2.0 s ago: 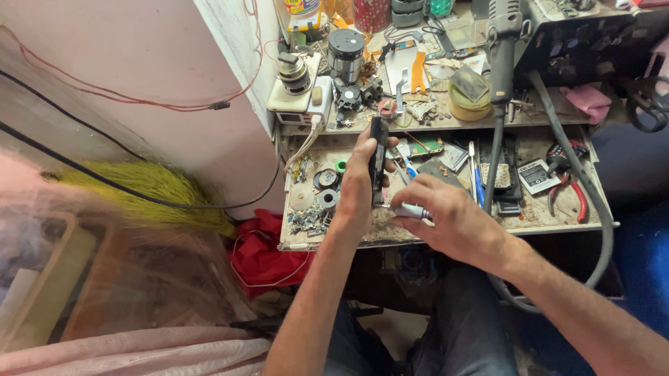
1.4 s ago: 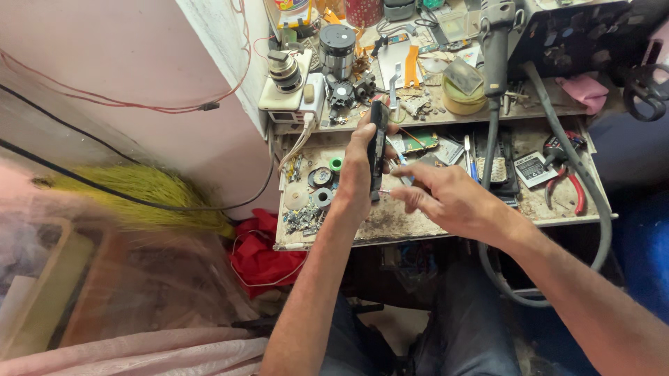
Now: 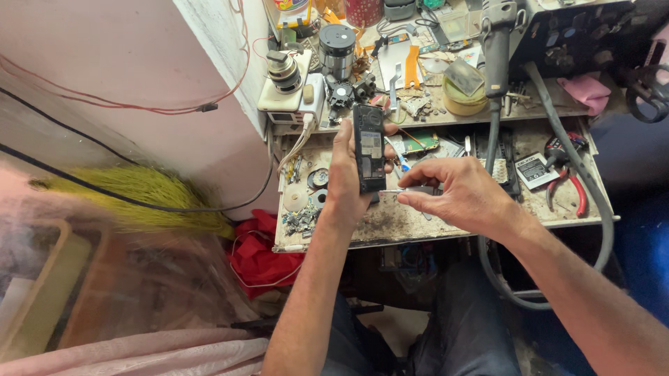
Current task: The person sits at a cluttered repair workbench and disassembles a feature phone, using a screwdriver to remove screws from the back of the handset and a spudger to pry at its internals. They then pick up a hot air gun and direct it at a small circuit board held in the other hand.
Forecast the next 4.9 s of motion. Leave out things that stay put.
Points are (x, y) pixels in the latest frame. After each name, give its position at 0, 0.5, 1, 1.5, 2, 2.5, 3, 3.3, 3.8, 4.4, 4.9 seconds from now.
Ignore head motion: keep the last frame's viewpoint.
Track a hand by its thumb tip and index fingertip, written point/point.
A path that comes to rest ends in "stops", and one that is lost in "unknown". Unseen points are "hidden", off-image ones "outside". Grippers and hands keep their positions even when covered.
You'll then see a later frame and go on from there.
black feature phone body with keypad: (369, 148) (373, 148) (374, 149) (368, 153) (397, 142) (392, 135) (360, 142) (361, 144) (361, 145) (369, 144) (371, 151)
small precision screwdriver: (417, 191) (405, 192) (410, 191) (421, 182) (433, 189) (438, 189) (439, 184) (430, 185) (426, 187) (406, 189) (403, 191)
left hand: (343, 122)/(383, 115) (344, 122)/(381, 103) (348, 122)/(385, 117) (352, 125)/(374, 113) (417, 141)/(378, 97) (411, 132)/(366, 95) (336, 120)/(374, 99) (336, 120)/(374, 98) (335, 124)/(365, 95) (349, 124)/(368, 94) (354, 129)/(374, 98)
right hand: (400, 198)/(401, 186) (392, 201)/(395, 188) (389, 197)/(393, 184) (406, 190)/(408, 173) (419, 199)/(422, 182) (423, 199)/(426, 181) (429, 190)/(428, 177) (416, 189)/(416, 176) (410, 192)/(413, 178) (405, 193)/(423, 196) (400, 197)/(411, 194)

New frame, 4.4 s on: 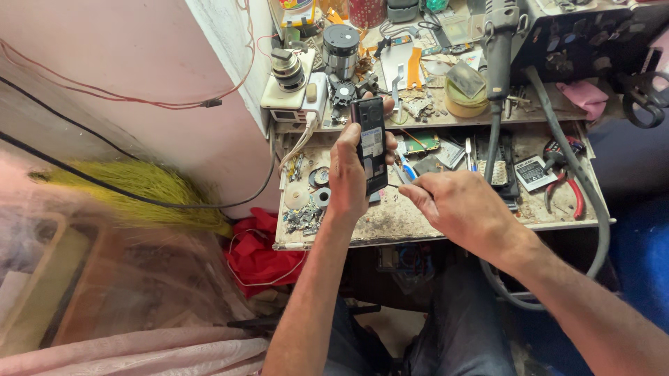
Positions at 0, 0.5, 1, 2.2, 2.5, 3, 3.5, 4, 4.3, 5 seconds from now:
black feature phone body with keypad: (371, 144) (373, 151) (377, 149) (377, 148) (367, 147) (350, 157) (351, 160) (352, 160) (348, 159) (353, 184)
small precision screwdriver: (407, 189) (404, 192) (413, 184) (421, 187) (421, 184) (398, 174) (402, 198) (389, 208) (398, 203) (450, 174)
left hand: (352, 124)/(371, 95) (357, 129)/(377, 98) (364, 129)/(380, 100) (365, 128)/(379, 98) (350, 127)/(366, 96) (325, 138)/(348, 111) (322, 140)/(343, 111) (324, 139)/(344, 111) (322, 139)/(341, 111) (323, 160)/(359, 139)
right hand: (406, 193)/(423, 196) (401, 197)/(411, 194) (408, 188)/(407, 182) (408, 195)/(408, 180) (416, 190)/(416, 178) (398, 191)/(400, 184) (397, 208)/(390, 187) (386, 218)/(385, 200) (392, 214)/(391, 195) (447, 177)/(451, 159)

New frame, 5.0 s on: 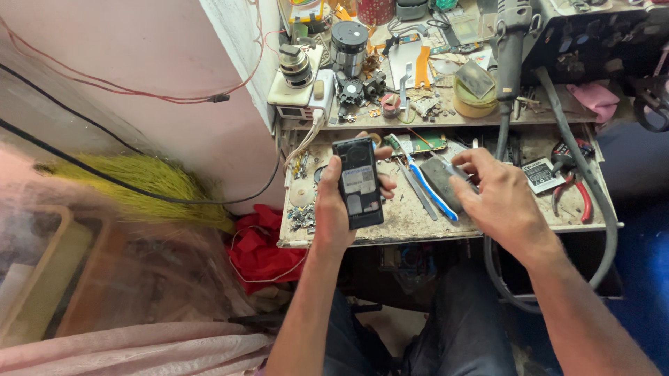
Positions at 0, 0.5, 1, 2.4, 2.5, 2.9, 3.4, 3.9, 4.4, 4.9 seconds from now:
black feature phone body with keypad: (359, 183) (319, 226) (327, 232) (348, 225) (347, 224) (344, 214) (368, 200) stops
small precision screwdriver: (461, 174) (472, 186) (468, 179) (474, 183) stops
flat metal spudger: hidden hidden hidden (513, 164) (521, 149) (480, 204) (474, 173) (463, 164) (457, 165) (432, 184)
left hand: (330, 158)/(366, 137) (284, 206)/(328, 193) (294, 210)/(335, 197) (318, 203)/(357, 193) (318, 201)/(360, 194) (316, 189)/(362, 186) (339, 172)/(388, 175) (337, 176)/(383, 179) (340, 177)/(372, 160) (348, 184)/(374, 171)
right hand: (454, 178)/(458, 159) (461, 194)/(464, 177) (458, 182)/(469, 174) (540, 175)/(551, 187) (558, 165)/(566, 176) (482, 194)/(499, 197) (443, 187)/(442, 191) (410, 168)/(416, 166) (401, 168)/(408, 168) (385, 177)/(393, 177)

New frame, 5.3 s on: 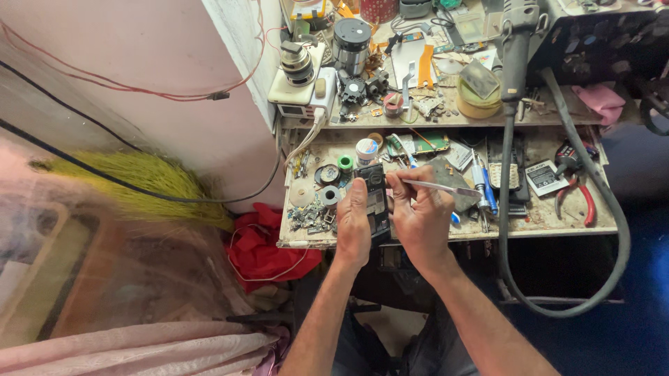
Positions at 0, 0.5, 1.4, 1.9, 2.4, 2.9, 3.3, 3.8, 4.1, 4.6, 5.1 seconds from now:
flat metal spudger: (433, 186) (441, 182) (457, 175) (432, 181) (434, 170) (437, 169) (407, 191) (454, 182) (439, 193) (433, 191) (431, 205)
left hand: (354, 181)/(384, 183) (350, 179)/(381, 181) (341, 169)/(390, 166) (339, 175)/(381, 164) (346, 177)/(378, 168) (353, 176)/(384, 177) (360, 177)/(388, 172) (355, 172)/(386, 169) (348, 170)/(385, 165) (349, 173)/(385, 167) (356, 175)/(388, 169)
right hand: (388, 178)/(394, 178) (391, 177)/(398, 180) (415, 168)/(415, 170) (376, 180)/(382, 183) (383, 171)/(388, 173) (384, 175)/(391, 177) (370, 184)/(381, 186) (403, 176)/(406, 178) (389, 194)/(390, 196) (388, 195)/(390, 196) (378, 203)/(384, 208)

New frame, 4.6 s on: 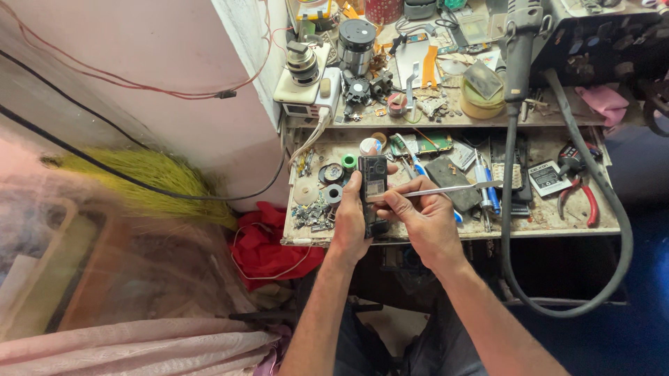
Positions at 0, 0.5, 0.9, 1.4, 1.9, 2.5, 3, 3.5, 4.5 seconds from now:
flat metal spudger: (436, 191) (434, 205) (426, 225) (460, 201) (459, 205) (447, 204) (462, 203) (430, 232) (431, 255)
black phone rear housing: hidden hidden hidden hidden hidden hidden (374, 186) (390, 174) (461, 164)
left hand: (352, 172)/(388, 167) (360, 175)/(391, 169) (360, 174)/(387, 167) (342, 168)/(380, 158) (342, 171)/(384, 165) (342, 170)/(381, 163) (345, 166)/(367, 149) (371, 163)/(368, 139) (344, 162)/(370, 138)
right hand: (391, 194)/(393, 195) (381, 202)/(387, 207) (376, 211)/(385, 206) (412, 196)/(413, 198) (405, 200)/(408, 202) (397, 198)/(400, 201) (408, 191)/(411, 194) (392, 210)/(408, 180) (404, 214)/(409, 198)

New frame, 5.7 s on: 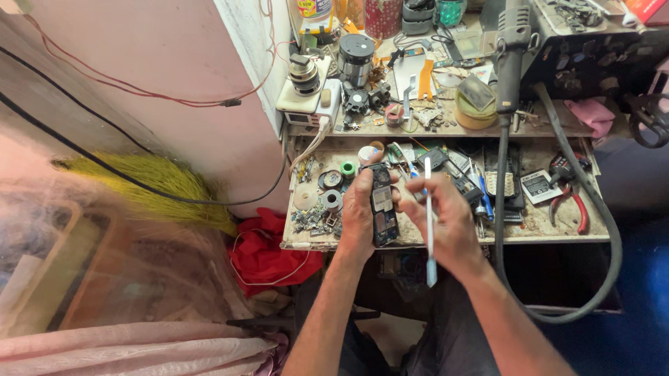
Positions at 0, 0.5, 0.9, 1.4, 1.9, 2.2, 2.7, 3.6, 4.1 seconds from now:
black feature phone body with keypad: (382, 204) (389, 207) (387, 198) (444, 170) (445, 177) (435, 196) stops
flat metal spudger: (430, 221) (416, 197) (462, 175) (618, 182) (596, 197) (583, 194) (483, 192) (466, 208) (453, 212)
phone circuit board with screen: (383, 201) (391, 198) (424, 175) (529, 161) (505, 169) (495, 167) (403, 165) (361, 185) (372, 200)
left hand: (362, 173)/(377, 155) (381, 176)/(385, 153) (360, 165)/(385, 154) (414, 130)/(418, 120) (425, 148)/(419, 122) (433, 152)/(428, 131) (399, 186)/(398, 174) (369, 200)/(362, 193) (369, 208)/(369, 194)
right hand: (404, 203)/(409, 190) (384, 205)/(397, 170) (424, 169)/(442, 141) (561, 138)/(568, 125) (537, 150)/(524, 124) (527, 147)/(513, 122) (450, 170)/(452, 156) (447, 185)/(464, 172) (413, 196)/(406, 180)

